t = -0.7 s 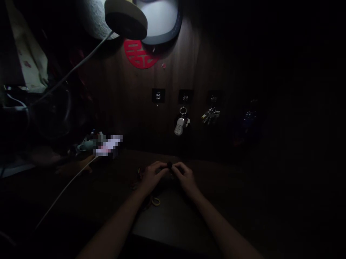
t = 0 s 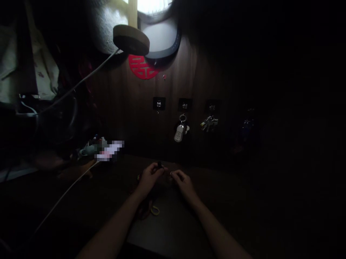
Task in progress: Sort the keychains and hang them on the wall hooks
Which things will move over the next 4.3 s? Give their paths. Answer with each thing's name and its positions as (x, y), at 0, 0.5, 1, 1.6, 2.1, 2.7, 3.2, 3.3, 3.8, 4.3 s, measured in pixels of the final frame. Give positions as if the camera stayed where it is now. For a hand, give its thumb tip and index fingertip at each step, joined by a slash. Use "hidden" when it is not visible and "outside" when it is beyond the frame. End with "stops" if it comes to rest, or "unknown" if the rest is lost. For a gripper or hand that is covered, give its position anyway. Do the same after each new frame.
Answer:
thin dark cord keychain: (161, 166) (155, 135) (158, 116) (159, 119) stops
gold beaded cord keychain: hidden (157, 171) (157, 171) (157, 171) (157, 171) (157, 171) (157, 172) (157, 172) (157, 172) (166, 175)
red loop keychain with silver pendant: (171, 174) (173, 174) (174, 174) (174, 174) (174, 174) (173, 174) (173, 176) (174, 176) (172, 176) (168, 182)
left hand: (164, 169)/(163, 168) (155, 135)/(154, 135) (156, 115)/(154, 115) (157, 122)/(156, 123) (157, 140)/(155, 139) (155, 165)/(155, 163) (154, 176)/(158, 170) (154, 177)/(158, 170) (155, 178)/(158, 171) (162, 178)/(167, 173)
right hand: (171, 173)/(171, 178) (171, 175)/(172, 181) (171, 176)/(172, 182) (171, 176)/(172, 182) (171, 176)/(172, 182) (171, 175)/(171, 181) (179, 170)/(178, 174) (181, 170)/(180, 173) (177, 179)/(176, 177) (174, 179)/(173, 180)

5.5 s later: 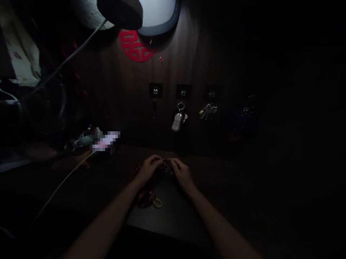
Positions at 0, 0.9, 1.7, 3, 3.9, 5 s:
gold beaded cord keychain: (165, 162) (166, 161) (171, 160) (171, 151) (169, 124) (157, 112)
left hand: (162, 160)/(163, 161) (160, 160)/(159, 152) (164, 167)/(166, 164) (159, 150)/(159, 150) (160, 116)/(160, 116) (152, 105)/(151, 106)
right hand: (171, 162)/(166, 161) (173, 161)/(172, 160) (180, 156)/(179, 156) (187, 153)/(185, 156) (181, 156)/(180, 160) (177, 159)/(177, 162)

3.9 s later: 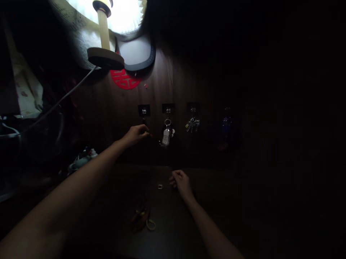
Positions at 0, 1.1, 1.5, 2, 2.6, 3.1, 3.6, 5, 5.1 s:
gold beaded cord keychain: (157, 140) (147, 130) (145, 132) stops
left hand: (149, 134)/(149, 133) (141, 124)/(141, 124) (144, 136)/(143, 135) (142, 162)/(143, 159) (145, 180)/(148, 178) (149, 192)/(150, 189) (148, 183)/(150, 185) (159, 187)/(160, 186) (159, 187)/(160, 186)
right hand: (172, 171)/(173, 175) (168, 173)/(170, 177) (168, 174)/(169, 177) (168, 175)/(168, 178) (166, 175)/(168, 178) (165, 176)/(167, 179) (163, 181)/(162, 181) (161, 176)/(164, 179) (163, 174)/(165, 177)

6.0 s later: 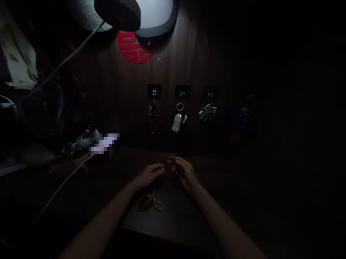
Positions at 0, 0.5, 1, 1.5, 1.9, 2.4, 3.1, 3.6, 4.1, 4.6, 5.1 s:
red loop keychain with silver pendant: (169, 166) (167, 165) (154, 156) (152, 134) (154, 112) (153, 111) stops
orange-brown strap keychain: (146, 201) (146, 201) (146, 201) (146, 201) (146, 201) (146, 201) (146, 201) (146, 201) (146, 201) (146, 201) (153, 187)
yellow loop cord keychain: (158, 205) (158, 205) (158, 205) (158, 205) (158, 205) (158, 205) (158, 205) (158, 205) (158, 205) (158, 205) (161, 192)
left hand: (166, 170)/(167, 172) (165, 167)/(167, 170) (154, 156)/(155, 159) (151, 132)/(151, 135) (152, 109)/(153, 111) (153, 112)/(153, 114) (152, 127)/(153, 131) (151, 151)/(151, 154) (152, 170)/(155, 168) (146, 176)/(149, 172) (144, 170)/(147, 166)
right hand: (175, 160)/(171, 158) (173, 162)/(166, 158) (178, 159)/(175, 160) (176, 161)/(173, 162) (175, 161)/(173, 162) (175, 161)/(172, 163) (175, 162)/(172, 163) (174, 162)/(171, 163) (173, 162)/(171, 164) (160, 186)/(151, 179) (162, 182)/(156, 177)

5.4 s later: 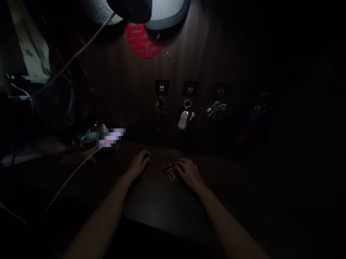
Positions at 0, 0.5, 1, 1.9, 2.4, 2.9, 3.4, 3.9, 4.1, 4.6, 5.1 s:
red cord keychain with flower charm: (144, 174) (163, 159) (166, 165) (170, 164) (170, 162) (168, 162) (171, 161) (173, 160) (173, 160) (171, 156) (155, 124)
left hand: (150, 158)/(151, 157) (164, 157)/(162, 153) (165, 159)/(170, 161) (166, 161)/(171, 161) (167, 168)/(169, 155) (167, 168)/(168, 156) (167, 165)/(169, 156) (169, 162)/(168, 166) (168, 162)/(169, 162) (168, 154)/(169, 156) (156, 120)/(154, 123)
right hand: (175, 166)/(173, 166) (166, 167)/(164, 163) (169, 162)/(170, 164) (190, 152)/(186, 152) (182, 156)/(186, 150) (182, 156)/(184, 151) (181, 155)/(179, 151) (182, 154)/(178, 149) (187, 152)/(183, 147) (186, 154)/(181, 150) (185, 161)/(182, 158)

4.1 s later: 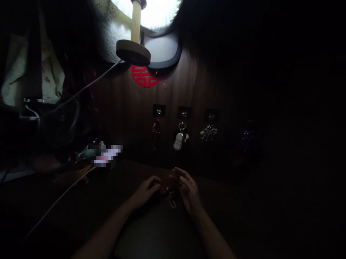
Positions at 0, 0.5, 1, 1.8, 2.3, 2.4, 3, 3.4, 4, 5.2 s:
red cord keychain with flower charm: (167, 183) (165, 179) (151, 146) (156, 124) (157, 129) stops
orange-brown strap keychain: (168, 197) (168, 197) (168, 197) (168, 197) (168, 197) (168, 197) (168, 197) (168, 194) (159, 185) (159, 176)
left hand: (162, 185)/(163, 185) (162, 177)/(163, 179) (152, 142)/(150, 144) (157, 120)/(155, 122) (156, 131)/(154, 131) (157, 134)/(155, 134) (161, 168)/(160, 165) (171, 197)/(171, 186) (158, 180)/(159, 177) (158, 178)/(155, 165)
right hand: (180, 176)/(177, 169) (179, 178)/(175, 173) (180, 184)/(177, 181) (182, 185)/(178, 182) (182, 185)/(178, 182) (182, 185)/(178, 182) (182, 185)/(177, 182) (182, 185)/(178, 181) (179, 187)/(174, 182) (165, 189)/(164, 185)

